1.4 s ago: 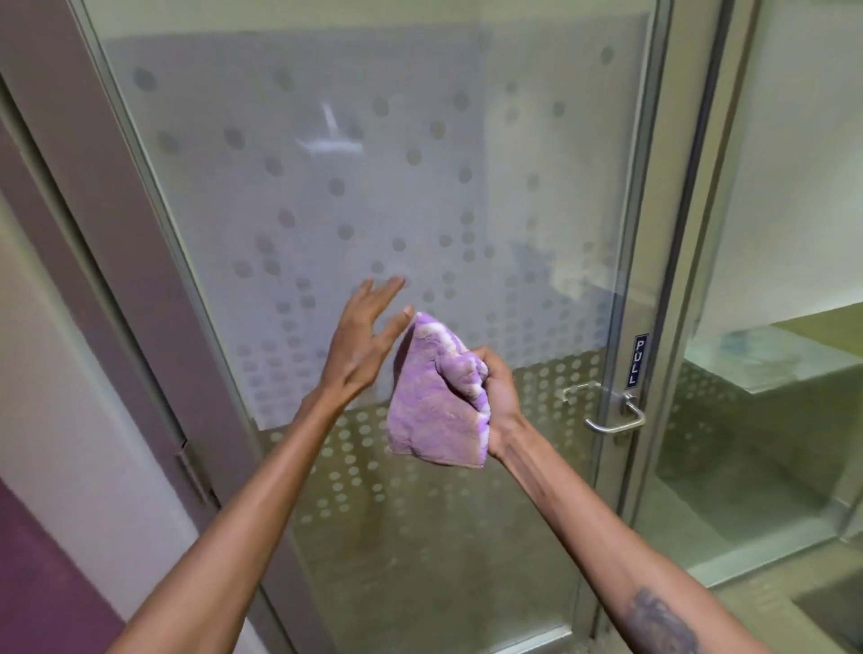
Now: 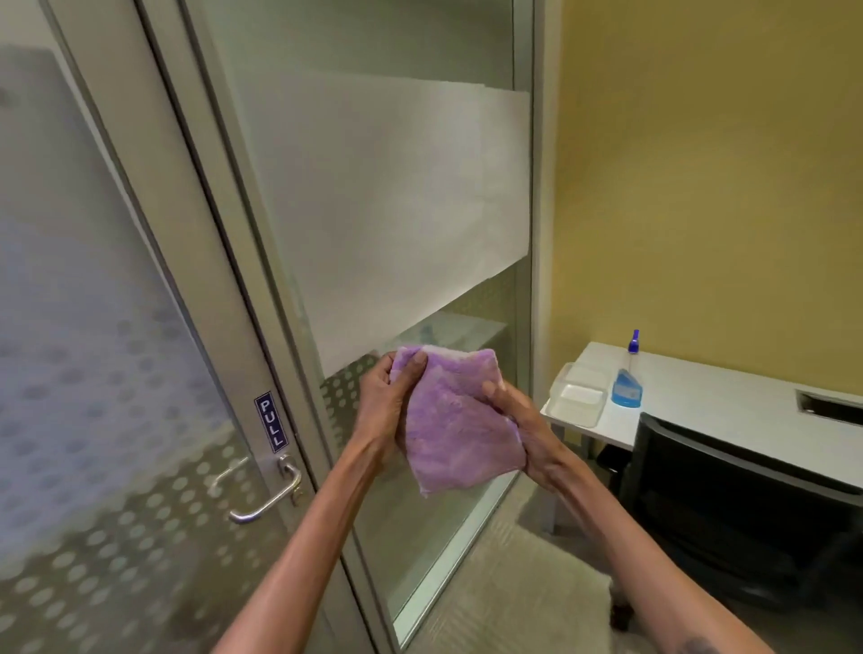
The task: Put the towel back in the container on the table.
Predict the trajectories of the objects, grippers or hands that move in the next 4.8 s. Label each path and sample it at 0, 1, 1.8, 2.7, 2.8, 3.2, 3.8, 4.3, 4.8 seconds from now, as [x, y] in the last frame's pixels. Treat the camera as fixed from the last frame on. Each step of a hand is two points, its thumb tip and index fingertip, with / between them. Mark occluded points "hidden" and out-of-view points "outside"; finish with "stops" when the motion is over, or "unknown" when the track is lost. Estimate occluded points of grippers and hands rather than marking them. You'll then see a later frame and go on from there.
purple towel: [456, 418] [570, 353] [581, 353] [576, 405] [576, 407] [575, 414] stops
blue spray bottle: [628, 376] [628, 376] [628, 376] [628, 376] [628, 376] [628, 376] [628, 376] [626, 339] [591, 353]
left hand: [432, 355]/[433, 360] [558, 302]/[554, 318] [565, 328]/[566, 333] [563, 378]/[561, 368] [562, 379]/[565, 369] [559, 384]/[564, 386] [600, 369]/[599, 363] [584, 355]/[585, 350] [574, 357]/[577, 351]
right hand: [482, 378]/[466, 375] [596, 298]/[574, 319] [600, 337]/[597, 337] [588, 381]/[597, 382] [587, 382]/[596, 381] [589, 389]/[592, 386] [622, 353]/[643, 355] [620, 317]/[628, 322] [583, 328]/[592, 332]

